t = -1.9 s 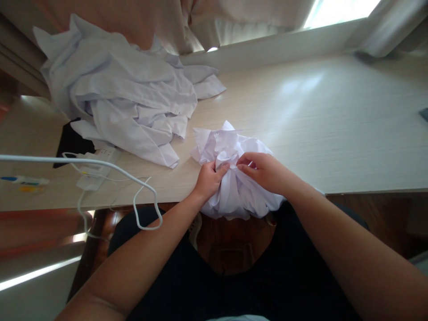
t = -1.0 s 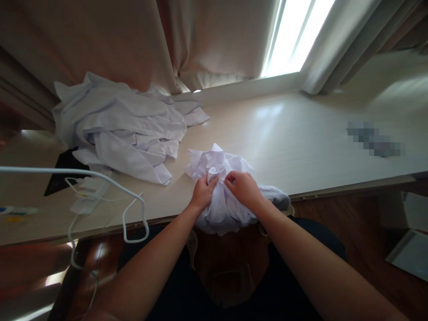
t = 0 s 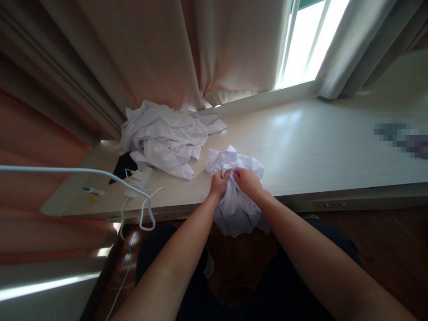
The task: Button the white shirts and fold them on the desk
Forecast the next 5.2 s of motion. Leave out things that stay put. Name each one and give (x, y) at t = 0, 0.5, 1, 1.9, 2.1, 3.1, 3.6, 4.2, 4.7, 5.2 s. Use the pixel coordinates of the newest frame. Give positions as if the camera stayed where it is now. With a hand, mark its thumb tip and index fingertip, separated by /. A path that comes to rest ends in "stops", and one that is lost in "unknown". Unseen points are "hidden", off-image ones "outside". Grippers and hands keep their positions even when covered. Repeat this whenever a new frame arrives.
white button-up shirt: (234, 192) (233, 190) (230, 173) (228, 174) stops
left hand: (231, 172)/(231, 176) (229, 174)/(230, 175) (228, 162)/(231, 164) (224, 161)/(226, 163) stops
right hand: (236, 174)/(236, 177) (234, 173)/(234, 177) (231, 161)/(232, 166) (227, 163)/(227, 165) (226, 164)/(227, 165) stops

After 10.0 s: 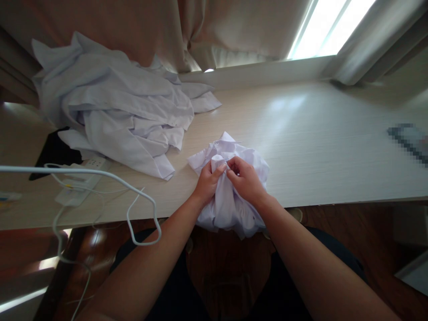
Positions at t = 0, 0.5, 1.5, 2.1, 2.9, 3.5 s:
left hand: (225, 165)/(225, 164) (225, 165)/(225, 164) (224, 165)/(225, 165) (224, 165)/(225, 165) (226, 167)/(226, 168) (221, 168)/(209, 163)

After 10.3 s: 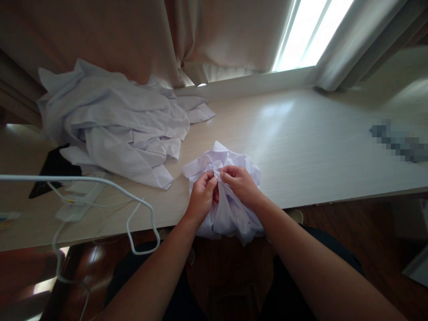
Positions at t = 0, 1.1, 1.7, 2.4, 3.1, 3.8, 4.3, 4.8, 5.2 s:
left hand: (218, 176)/(219, 181) (217, 177)/(219, 180) (218, 178)/(218, 182) (215, 176)/(216, 181) (214, 174)/(215, 181) (212, 172)/(210, 180) (231, 193)/(229, 196) (185, 153)/(193, 156) (219, 176)/(212, 160)
right hand: (220, 175)/(220, 179) (219, 175)/(220, 179) (220, 175)/(220, 178) (219, 177)/(222, 178) (219, 178)/(220, 176) (220, 178)/(224, 182) (227, 169)/(230, 174) (225, 185)/(232, 189) (228, 173)/(234, 176)

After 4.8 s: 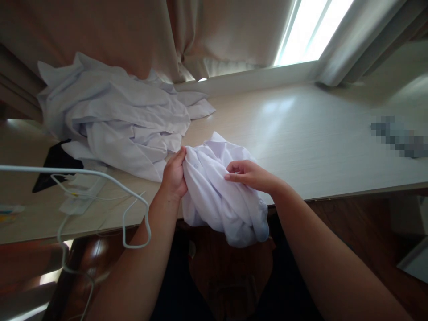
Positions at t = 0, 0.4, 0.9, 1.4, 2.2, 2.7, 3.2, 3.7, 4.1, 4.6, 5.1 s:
left hand: (187, 146)/(194, 150) (220, 169)/(213, 154) (213, 167)/(216, 163) (218, 168)/(221, 168) (213, 168)/(212, 165) (220, 171)/(220, 168) (217, 171)/(218, 168) (218, 172)/(217, 169) stops
right hand: (226, 178)/(233, 182) (229, 166)/(234, 169) (230, 163)/(230, 164) (227, 167)/(228, 165) (250, 178)/(257, 178) (226, 172)/(226, 171) (224, 175)/(222, 172) (227, 172)/(221, 172) (223, 177)/(221, 174) stops

